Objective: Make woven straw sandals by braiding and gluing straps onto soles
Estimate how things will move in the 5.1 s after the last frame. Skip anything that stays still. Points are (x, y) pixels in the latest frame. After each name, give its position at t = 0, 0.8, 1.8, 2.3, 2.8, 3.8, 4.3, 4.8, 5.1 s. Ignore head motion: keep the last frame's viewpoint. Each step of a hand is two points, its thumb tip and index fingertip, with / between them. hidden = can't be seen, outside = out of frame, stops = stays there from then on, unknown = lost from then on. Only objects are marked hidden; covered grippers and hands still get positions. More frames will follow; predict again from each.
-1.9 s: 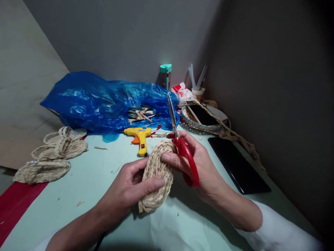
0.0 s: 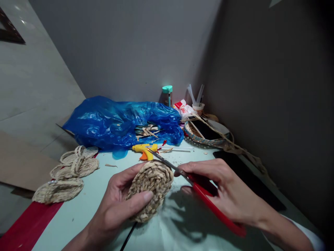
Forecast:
woven straw sole: (149, 190) (169, 159) (144, 197) (145, 202) (144, 207) (137, 212) (138, 221) (142, 215) (143, 215)
red-handled scissors: (197, 185) (209, 151) (176, 188) (176, 192) (178, 192) (198, 172) (207, 173) stops
left hand: (155, 188)/(154, 166) (144, 160)/(145, 149) (144, 171)/(148, 161) (151, 176)/(156, 173) (152, 177)/(159, 177) (148, 169)/(149, 160) (156, 181)/(154, 176) (156, 178)/(154, 176) (158, 179)/(156, 176)
right hand: (180, 192)/(177, 188) (192, 149)/(197, 143) (179, 191)/(177, 177) (173, 193)/(172, 180) (187, 191)/(177, 186) (206, 176)/(205, 175) (175, 182)/(164, 177) (184, 194)/(175, 178) (168, 189)/(168, 163)

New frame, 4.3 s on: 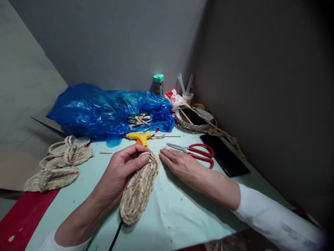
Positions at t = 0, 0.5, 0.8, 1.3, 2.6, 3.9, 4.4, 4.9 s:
woven straw sole: (140, 187) (142, 183) (143, 183) (150, 190) (153, 180) (140, 161) (144, 167) (151, 170)
red-handled scissors: (193, 151) (193, 151) (193, 151) (193, 151) (193, 151) (186, 147) (190, 164) (180, 184)
left hand: (153, 156)/(151, 154) (153, 154)/(150, 154) (155, 155)/(152, 154) (159, 168)/(158, 165) (158, 159)/(154, 152) (145, 159)/(145, 152) (149, 166)/(148, 159) (154, 171)/(155, 169)
right hand: (168, 161)/(158, 158) (176, 169)/(168, 158) (162, 168)/(161, 147) (215, 222)/(227, 237) (169, 156)/(163, 152) (186, 151)/(188, 147) (179, 189)/(176, 154) (174, 211)/(174, 179)

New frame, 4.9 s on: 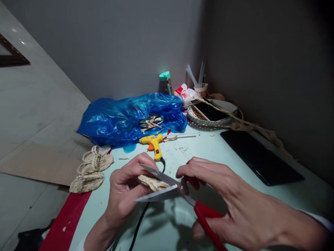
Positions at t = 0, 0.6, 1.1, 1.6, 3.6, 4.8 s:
woven straw sole: (154, 184) (154, 181) (153, 195) (149, 210) (148, 190) (133, 138)
red-handled scissors: (190, 198) (193, 197) (213, 200) (221, 203) (221, 160) (222, 156)
left hand: (157, 184)/(158, 182) (157, 185)/(161, 178) (155, 195)/(156, 186) (163, 186)/(166, 177) (149, 158)/(150, 148) (116, 138)/(123, 134)
right hand: (185, 229)/(184, 192) (196, 200)/(186, 198) (214, 194)/(198, 192) (212, 210)/(206, 185) (229, 167)/(227, 165) outside

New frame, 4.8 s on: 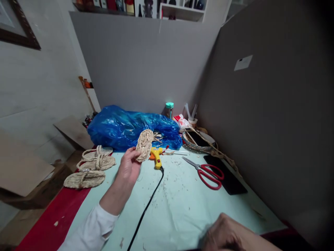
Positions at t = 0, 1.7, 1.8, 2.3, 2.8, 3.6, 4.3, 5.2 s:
woven straw sole: (145, 145) (168, 165) (166, 166) (169, 159) (168, 163) (166, 179) (171, 164) (174, 169)
left hand: (134, 141)/(136, 140) (168, 173)/(165, 162) (168, 173)/(166, 163) (168, 164)/(165, 162) (167, 168)/(165, 166) (164, 161)/(164, 160) (170, 167)/(174, 170) (173, 170)/(179, 172)
right hand: (215, 246)/(212, 246) (168, 177)/(173, 182) (166, 176)/(171, 181) (170, 165)/(174, 171) (171, 168)/(175, 172) (169, 172)/(174, 182) (177, 166)/(170, 157) (181, 172)/(163, 162)

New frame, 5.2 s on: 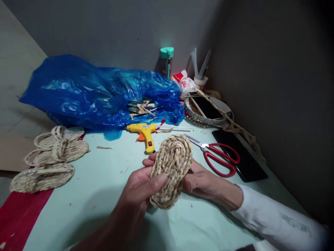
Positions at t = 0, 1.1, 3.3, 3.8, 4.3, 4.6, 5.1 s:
woven straw sole: (171, 171) (170, 174) (165, 168) (164, 174) (163, 162) (168, 167) (191, 190)
left hand: (170, 172)/(180, 170) (171, 177)/(177, 182) unknown
right hand: (186, 187)/(152, 159) (180, 193)/(153, 162) (167, 193)/(147, 167) (165, 185)/(145, 163) (178, 144)/(169, 136) (180, 155)/(181, 149) (184, 158)/(173, 158)

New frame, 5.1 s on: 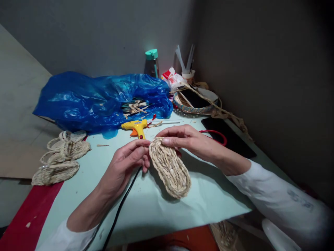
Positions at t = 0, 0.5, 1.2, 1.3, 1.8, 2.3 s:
woven straw sole: (170, 167) (156, 153) (156, 153) (156, 153) (157, 160) (155, 170)
left hand: (148, 148)/(153, 146) (140, 147)/(140, 146) (141, 150)/(142, 144) (141, 150)/(142, 144) (137, 146)/(141, 144) (148, 148)/(150, 146)
right hand: (161, 141)/(155, 143) (161, 137)/(152, 142) (161, 140)/(160, 150) (161, 140)/(160, 149) (159, 148)/(160, 153) (156, 159)/(163, 156)

